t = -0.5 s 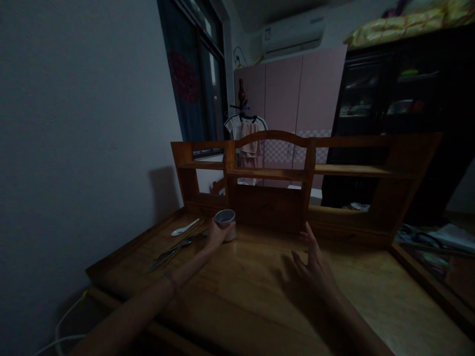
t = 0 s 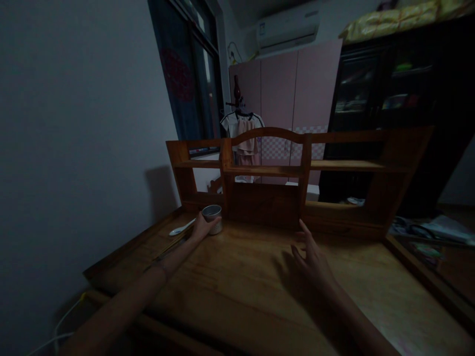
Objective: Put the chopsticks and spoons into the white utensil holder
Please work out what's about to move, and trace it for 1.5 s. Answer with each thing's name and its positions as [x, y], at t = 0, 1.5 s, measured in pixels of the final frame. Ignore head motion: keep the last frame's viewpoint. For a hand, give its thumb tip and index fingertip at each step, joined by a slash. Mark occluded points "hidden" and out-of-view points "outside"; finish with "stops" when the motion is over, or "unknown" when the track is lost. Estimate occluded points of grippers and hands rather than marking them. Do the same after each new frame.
left hand: [221, 217]/[210, 211] [250, 239]/[245, 250]
right hand: [295, 245]/[303, 223] [291, 250]/[299, 270]

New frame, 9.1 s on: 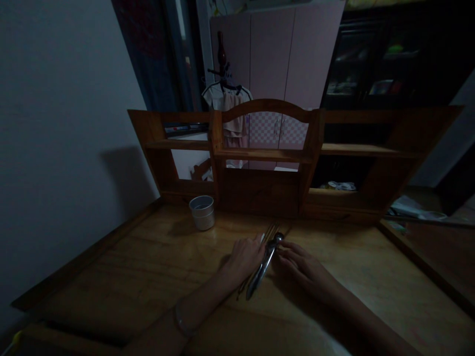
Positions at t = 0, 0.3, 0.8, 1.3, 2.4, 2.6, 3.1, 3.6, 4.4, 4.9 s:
white utensil holder: [203, 213] [203, 213] [203, 213] [203, 213] [203, 213] [203, 213] [203, 213] [203, 213] [235, 212] [307, 236]
white soup spoon: [262, 238] [262, 242] [261, 240] [257, 232] [255, 227] [255, 228] [252, 232] [249, 237] stops
bunch of chopsticks and metal spoons: [262, 262] [263, 264] [262, 265] [259, 262] [254, 263] [255, 263] [253, 267] [262, 281] stops
left hand: [266, 244]/[263, 241] [267, 245]/[261, 242] [274, 249]/[263, 238] [270, 251]/[262, 240] [262, 247]/[267, 238] [263, 248]/[267, 237] [273, 246]/[271, 227] [203, 195]/[167, 179] [243, 217]/[229, 199] [313, 252]/[299, 216]
right hand: [286, 262]/[274, 252] [285, 264]/[273, 255] [284, 262]/[275, 256] [275, 272]/[269, 246] [293, 248]/[284, 240] [294, 248]/[285, 240] [297, 243]/[289, 238] [310, 239]/[301, 234] [297, 254]/[304, 224] [301, 256]/[309, 225]

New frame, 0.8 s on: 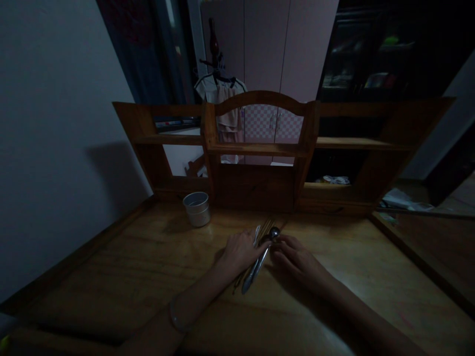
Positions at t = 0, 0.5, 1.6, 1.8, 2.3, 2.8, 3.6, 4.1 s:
white utensil holder: [197, 209] [197, 209] [197, 209] [197, 209] [197, 209] [197, 209] [229, 207] [301, 229]
white soup spoon: [256, 234] [253, 227] [250, 222] [250, 223] [248, 227] [244, 233] stops
bunch of chopsticks and metal spoons: [257, 259] [254, 257] [250, 257] [250, 257] [248, 262] [256, 276] stops
left hand: [269, 243]/[259, 233] [265, 245]/[257, 234] [257, 242]/[262, 232] [259, 242]/[262, 232] [268, 240]/[267, 222] [196, 191]/[157, 175] [238, 213]/[224, 194] [307, 245]/[294, 210]
right hand: [279, 255]/[270, 250] [270, 265]/[265, 240] [288, 241]/[279, 234] [289, 241]/[280, 234] [292, 237]/[284, 232] [304, 232]/[296, 228] [291, 247]/[299, 218] [296, 249]/[304, 218]

